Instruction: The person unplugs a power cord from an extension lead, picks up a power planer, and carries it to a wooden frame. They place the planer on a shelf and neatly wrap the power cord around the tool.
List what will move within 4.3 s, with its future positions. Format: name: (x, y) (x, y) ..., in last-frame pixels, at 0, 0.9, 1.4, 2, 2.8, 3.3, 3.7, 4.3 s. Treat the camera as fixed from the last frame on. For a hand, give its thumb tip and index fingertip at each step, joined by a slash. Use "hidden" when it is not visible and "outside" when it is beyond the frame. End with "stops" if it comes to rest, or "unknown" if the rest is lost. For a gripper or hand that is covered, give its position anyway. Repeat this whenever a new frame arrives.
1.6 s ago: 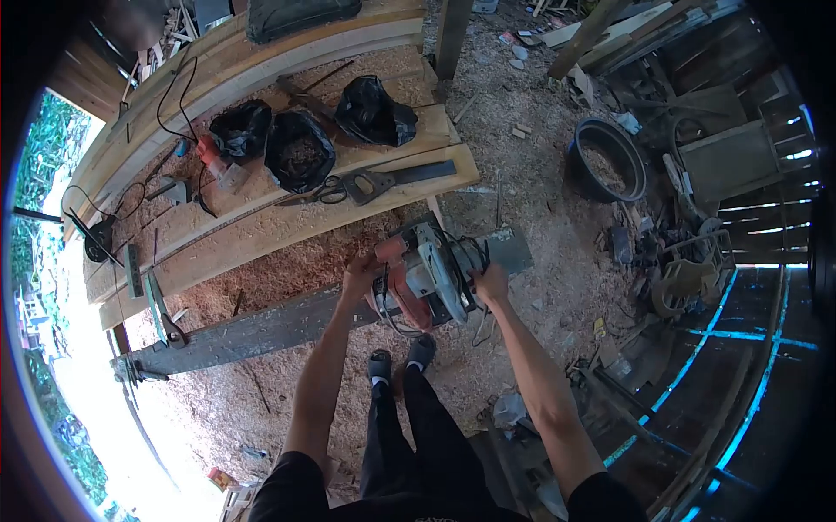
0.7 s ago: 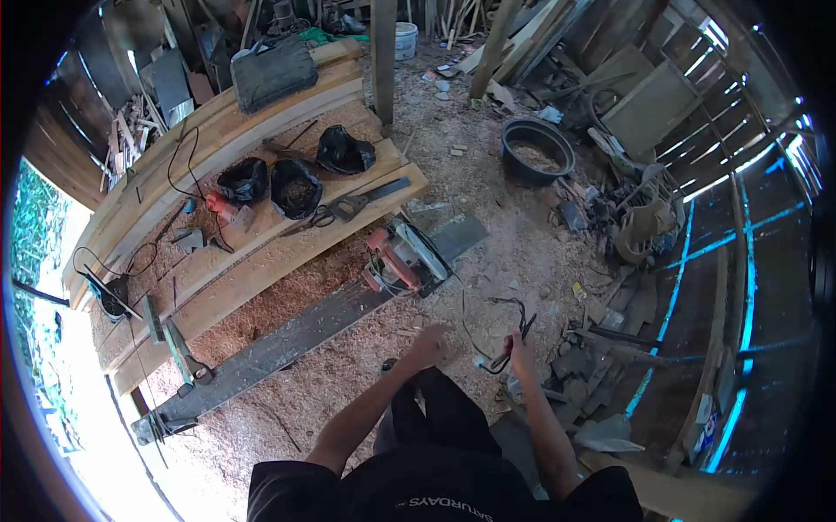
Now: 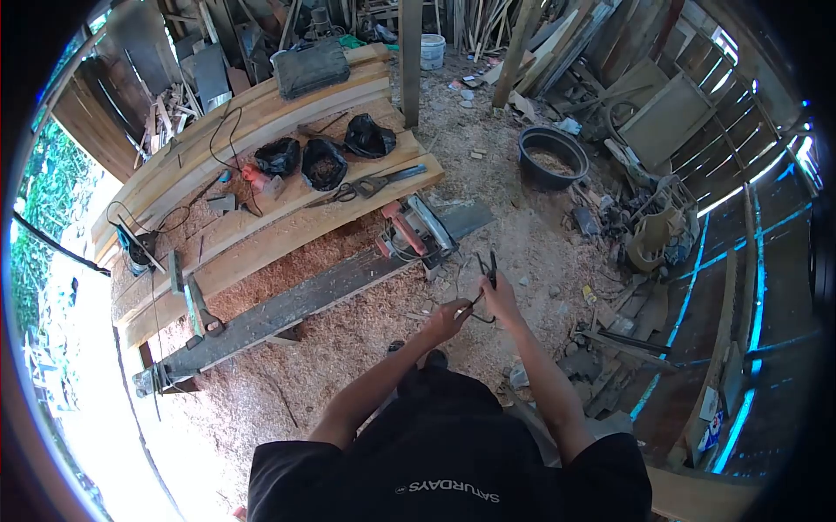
black power cord: (483, 287) (461, 244) (444, 232) (408, 155) (434, 172) (460, 190) (468, 200) (495, 258)
left hand: (472, 312)/(470, 307) (415, 271)/(415, 273) (371, 236)/(371, 238) (355, 217)/(357, 223) (378, 218)/(379, 217) (383, 220)/(382, 218) (406, 219)/(405, 216) (478, 288)/(478, 287)
right hand: (482, 276)/(487, 284) (478, 243)/(485, 249) (452, 225)/(460, 233) (402, 154)/(412, 155) (434, 172)/(439, 173) (465, 199)/(472, 203) (477, 214)/(482, 218) (493, 277)/(496, 283)

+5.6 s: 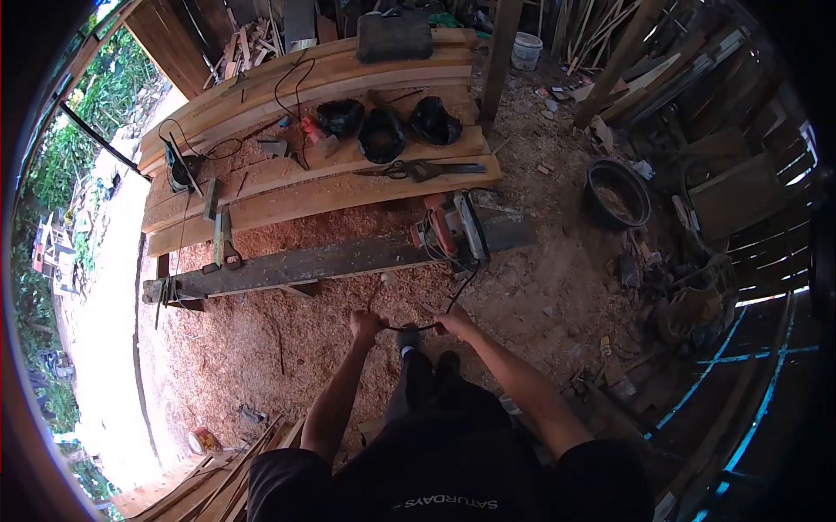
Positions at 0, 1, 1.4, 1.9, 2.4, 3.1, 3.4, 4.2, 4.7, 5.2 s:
black power cord: (425, 325) (373, 214) (413, 202) (437, 190) (443, 202) (434, 235) (434, 237) (474, 221) stops
left hand: (377, 312)/(373, 312) (341, 205)/(343, 196) (385, 208)/(382, 206) (400, 200)/(399, 198) (411, 202)/(413, 201) (407, 223)/(408, 225) (409, 222)/(411, 232) (420, 213)/(430, 223) stops
right hand: (434, 315)/(438, 319) (410, 209)/(414, 208) (461, 171)/(465, 172) (469, 183)/(475, 181) (447, 216)/(458, 208) (457, 245)/(461, 230) (463, 238)/(470, 226) (458, 209)/(472, 207) (462, 216)/(477, 211) (450, 199)/(459, 193)

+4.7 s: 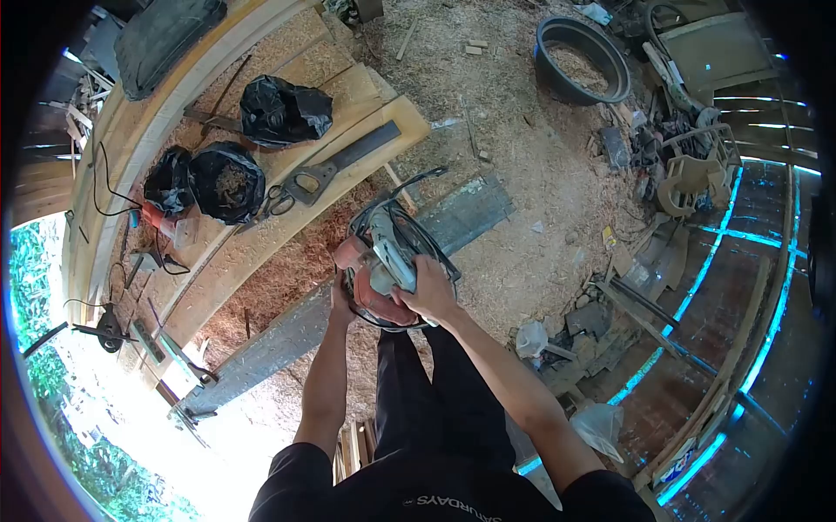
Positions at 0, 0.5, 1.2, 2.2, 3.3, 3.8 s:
red and silver circular saw: (389, 265) (388, 269) (384, 272) (401, 304) (627, 389) (678, 333)
black power cord: (415, 238) (417, 242) (411, 247) (390, 331) (616, 410) (671, 354)
left hand: (340, 266)/(359, 262) (342, 269)/(360, 266) (343, 277)/(338, 266) (379, 345)/(357, 298) (611, 385)/(595, 387) (669, 314)/(658, 319)
right hand: (397, 289)/(416, 262) (368, 291)/(376, 268) (362, 314)/(370, 295) (381, 339)/(392, 343) (635, 405)/(630, 410) (692, 346)/(690, 346)

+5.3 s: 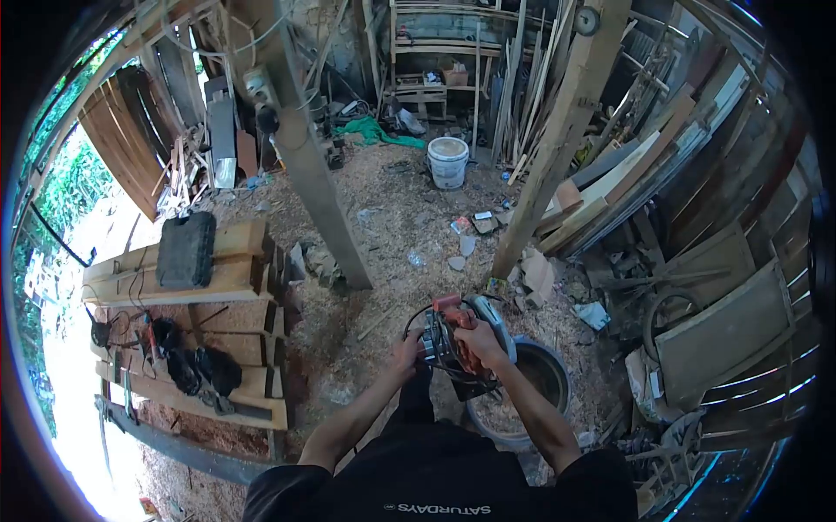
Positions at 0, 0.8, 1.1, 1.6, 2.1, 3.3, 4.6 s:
red and silver circular saw: (461, 337) (455, 180) (451, 153) (450, 116) (432, 93) (420, 41) (424, 22)
black power cord: (451, 352) (448, 192) (447, 161) (446, 122) (430, 97) (417, 44) (422, 25)
left hand: (421, 330)/(420, 334) (427, 177)/(427, 184) (427, 153)/(429, 158) (429, 118)/(430, 123) (419, 96)/(420, 101) (410, 42)/(409, 45) (416, 20)/(413, 21)
right hand: (456, 333)/(460, 338) (453, 171)/(454, 175) (450, 142)/(451, 145) (448, 108)/(449, 109) (432, 85)/(432, 85) (419, 36)/(419, 36) (425, 18)/(425, 18)

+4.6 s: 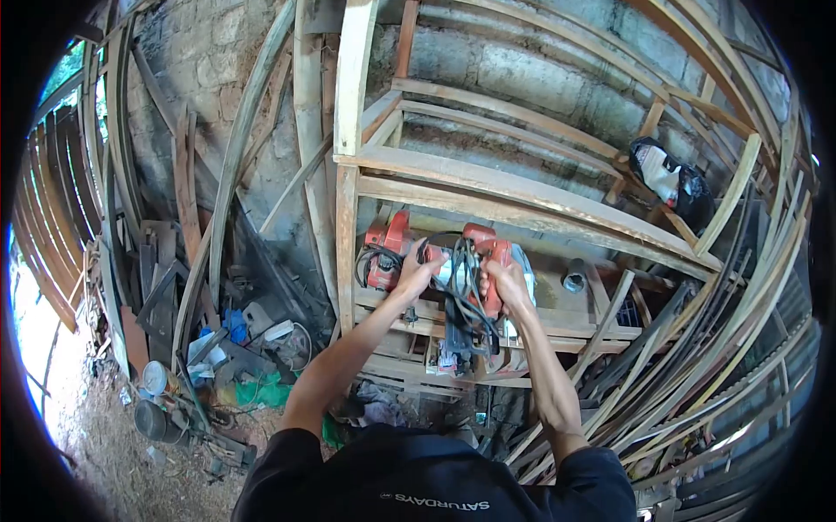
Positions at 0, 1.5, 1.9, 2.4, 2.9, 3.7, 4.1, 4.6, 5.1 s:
red and silver circular saw: (475, 281) (452, 252) (452, 256) (458, 255) (461, 253) (457, 258) (474, 257) (464, 253) (462, 254)
black power cord: (464, 300) (446, 268) (446, 269) (450, 276) (454, 276) (445, 269) (460, 265) (440, 260) (443, 263)
left hand: (446, 255)/(433, 242) (418, 237)/(429, 215) (432, 234)/(435, 215) (453, 262)/(444, 235) (449, 237)/(447, 231) (420, 250)/(426, 216) (426, 237)/(437, 216) (415, 238)/(431, 219) (415, 245)/(427, 221)
right hand: (486, 264)/(485, 265) (451, 215)/(446, 221) (448, 212)/(454, 201) (449, 232)/(470, 220) (456, 238)/(472, 219) (445, 218)/(453, 213) (464, 218)/(468, 218) (454, 234)/(461, 232) (450, 228)/(460, 227)

